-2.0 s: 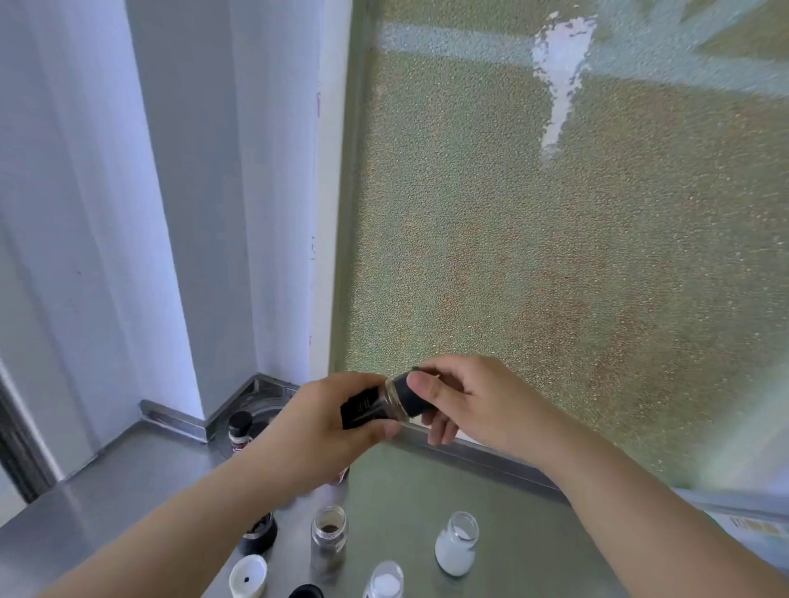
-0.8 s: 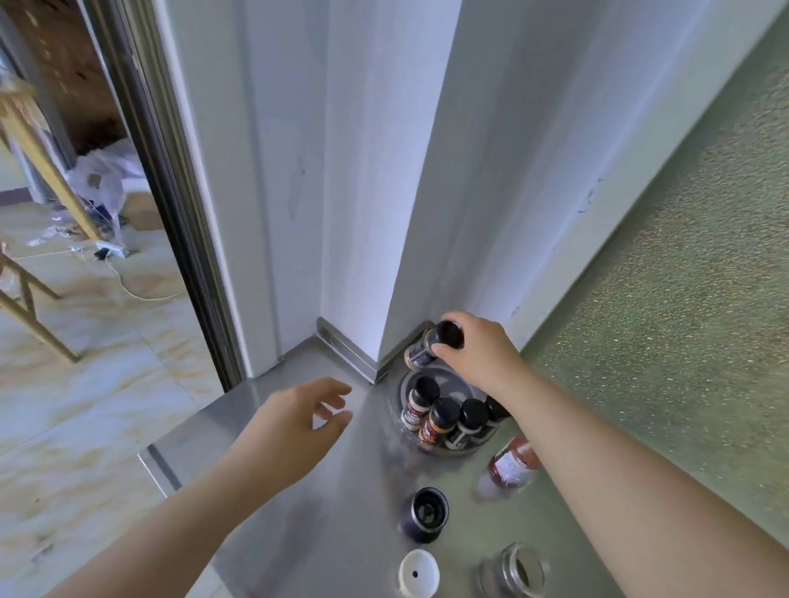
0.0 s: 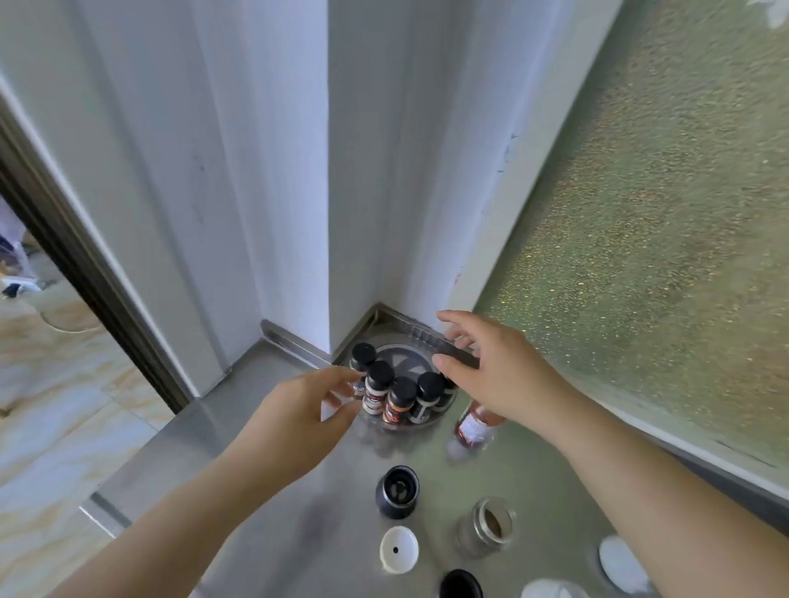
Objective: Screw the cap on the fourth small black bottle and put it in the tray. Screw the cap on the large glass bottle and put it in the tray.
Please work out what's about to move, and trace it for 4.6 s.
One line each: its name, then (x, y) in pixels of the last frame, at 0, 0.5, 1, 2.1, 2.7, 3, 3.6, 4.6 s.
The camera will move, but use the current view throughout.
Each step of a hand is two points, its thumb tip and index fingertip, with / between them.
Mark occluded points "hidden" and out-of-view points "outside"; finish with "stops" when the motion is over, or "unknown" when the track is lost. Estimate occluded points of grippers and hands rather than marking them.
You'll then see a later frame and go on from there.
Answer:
glass jar with brown spice: (486, 526) (486, 526) (486, 526) (486, 526) (486, 526) (486, 526) (486, 526) (503, 510)
steel shaker lid with black rim: hidden outside outside outside outside outside (545, 539) (541, 497)
left hand: (359, 397)/(367, 372) (745, 585)/(756, 555) outside outside outside outside (497, 593)/(500, 576) (496, 525)/(493, 461)
right hand: (430, 356)/(431, 310) outside outside outside outside outside (549, 573)/(533, 501) (528, 539)/(519, 474)

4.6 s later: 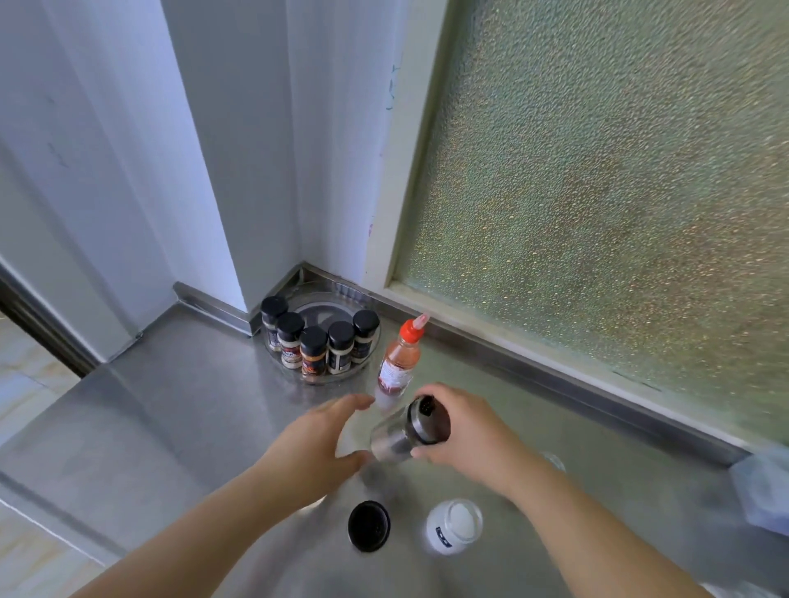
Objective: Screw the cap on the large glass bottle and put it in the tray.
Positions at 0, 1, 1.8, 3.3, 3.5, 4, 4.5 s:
glass jar with brown spice: (397, 435) (581, 443) (536, 428) (526, 417) (499, 406) (409, 421) (321, 306)
steel shaker lid with black rim: (429, 419) (705, 457) (662, 446) (629, 431) (594, 399) (471, 411) (356, 276)
left hand: (377, 444)/(379, 388) (641, 520)/(629, 391) (593, 499)/(576, 368) (581, 493)/(582, 372) (556, 478)/(554, 350) (458, 483)/(457, 365) (288, 358)/(285, 300)
right hand: (411, 454)/(406, 399) (674, 519)/(621, 391) (631, 516)/(583, 361) (588, 495)/(560, 341) (551, 425)/(556, 384) (429, 467)/(421, 366) (331, 307)/(336, 262)

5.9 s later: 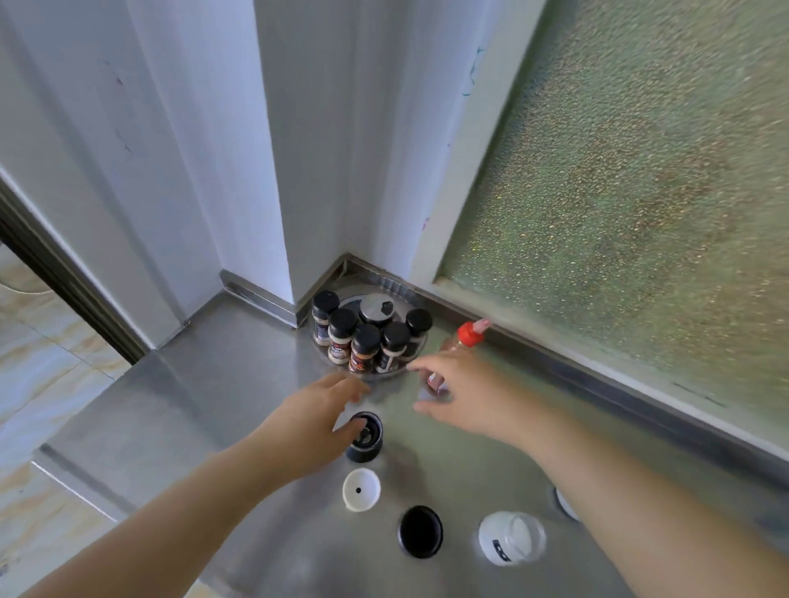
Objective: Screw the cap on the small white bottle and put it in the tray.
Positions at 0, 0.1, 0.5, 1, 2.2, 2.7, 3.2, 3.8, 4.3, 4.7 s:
small white bottle with black label: (510, 539) (510, 539) (510, 539) (510, 517) (282, 446) (511, 392) (672, 424) (612, 428) (608, 432) (523, 411)
cream bottle cap: (361, 490) (361, 490) hidden hidden (367, 431) (565, 349) (700, 369) (690, 383) (662, 371) (578, 351)
left hand: (368, 411)/(374, 383) (390, 420)/(397, 391) (504, 478)/(509, 442) (470, 510)/(478, 468) (320, 502)/(290, 422) (593, 487)/(573, 347) (720, 508)/outside (699, 524)/(669, 363) (731, 575)/(672, 371) (637, 546)/(614, 385)
right hand: (411, 402)/(404, 361) (443, 420)/(435, 380) (542, 546)/(520, 473) (515, 534)/(505, 481) (356, 466)/(337, 423) (623, 457)/(630, 355) outside outside outside/(733, 357) (640, 481)/(603, 353)

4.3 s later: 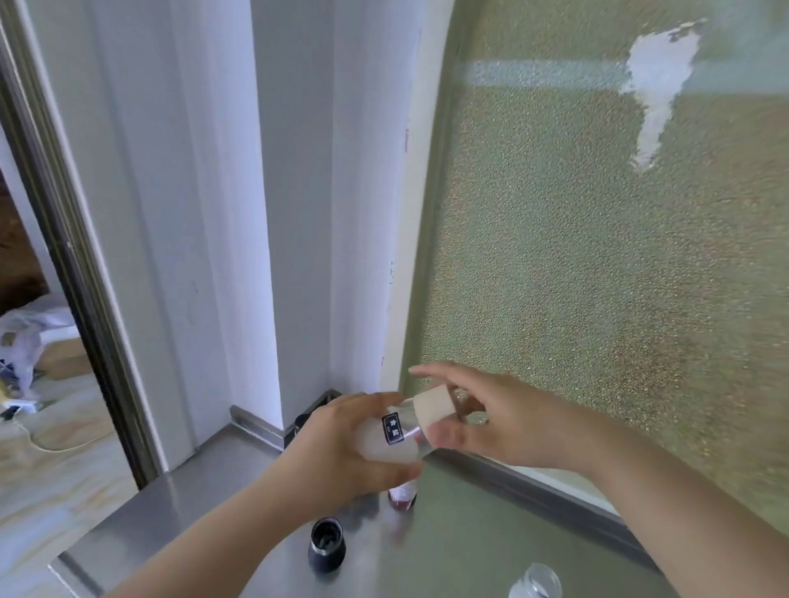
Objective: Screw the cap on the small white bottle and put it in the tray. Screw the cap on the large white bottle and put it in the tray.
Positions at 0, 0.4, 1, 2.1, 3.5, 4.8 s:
small white bottle with black label: (391, 432) (349, 423) (341, 484) hidden hidden hidden
cream bottle cap: (435, 411) (392, 405) (363, 458) (319, 408) hidden hidden
tall glass bottle of white salt: (535, 584) (535, 584) (535, 584) hidden outside outside
black grinder top: (327, 545) (327, 545) (327, 545) (327, 545) (605, 594) (620, 591)
left hand: (420, 477)/(415, 400) (385, 471)/(390, 408) (314, 504)/(338, 462) (255, 441)/(261, 430) outside/(596, 562) outside/(559, 575)
right hand: (416, 429)/(402, 380) (376, 433)/(372, 388) (346, 477)/(365, 459) (318, 420)/(320, 395) (574, 578)/(580, 560) (591, 590)/(611, 545)

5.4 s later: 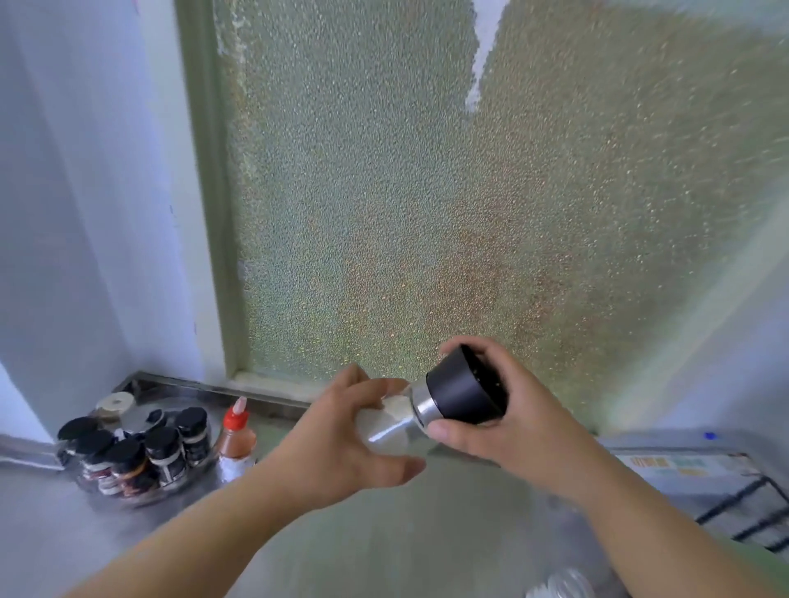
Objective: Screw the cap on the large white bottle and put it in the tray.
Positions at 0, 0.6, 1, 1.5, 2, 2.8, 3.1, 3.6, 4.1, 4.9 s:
tall glass bottle of white salt: (388, 422) (402, 387) (404, 369) (396, 359) (403, 354) (384, 357) (365, 363) (257, 384) (111, 390) (137, 375)
black grinder top: (461, 388) (475, 278) (467, 211) (454, 190) (459, 206) (430, 202) (401, 212) (254, 229) (107, 283) (149, 338)
left hand: (424, 471)/(422, 389) (460, 415)/(425, 300) (449, 377)/(418, 293) (447, 374)/(420, 274) (473, 366)/(445, 288) (444, 357)/(427, 299) (413, 377)/(390, 323) (259, 398)/(272, 373) (99, 401)/(113, 362) (18, 390)/(18, 373)
right hand: (425, 436)/(437, 351) (482, 353)/(477, 243) (376, 289)/(406, 247) (435, 273)/(412, 215) (369, 274)/(402, 224) (404, 279)/(368, 221) (347, 293)/(346, 241) (184, 330)/(209, 268) (27, 347)/(108, 245) (123, 362)/(148, 322)

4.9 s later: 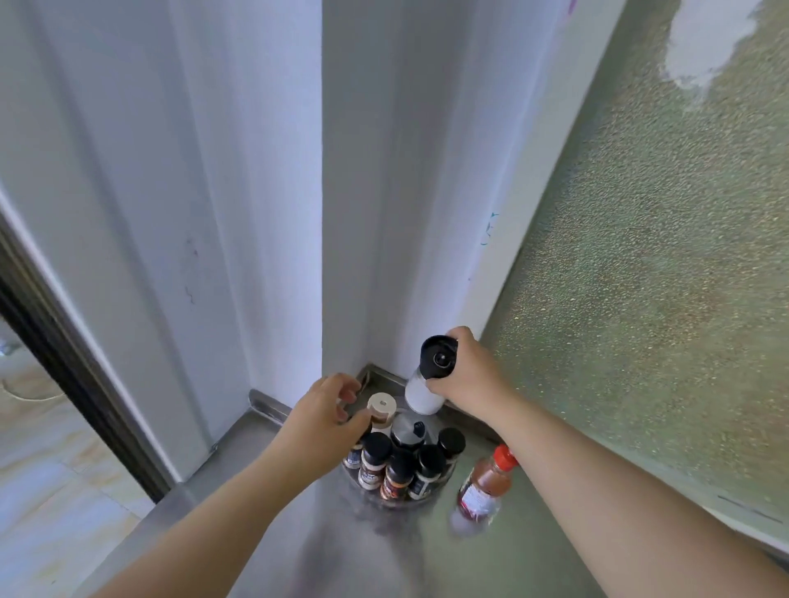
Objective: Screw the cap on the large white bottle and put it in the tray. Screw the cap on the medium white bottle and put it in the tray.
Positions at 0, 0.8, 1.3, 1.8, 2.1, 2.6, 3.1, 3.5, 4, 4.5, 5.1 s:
tall glass bottle of white salt: (424, 392) (428, 425) stops
black grinder top: (439, 358) (432, 402) stops
left hand: (370, 403)/(362, 382) (374, 447)/(372, 425) (494, 588)/(499, 559) outside outside outside outside outside outside outside outside
right hand: (427, 382)/(443, 343) (432, 408)/(440, 368) (574, 537)/(564, 492) outside outside outside outside outside outside outside outside

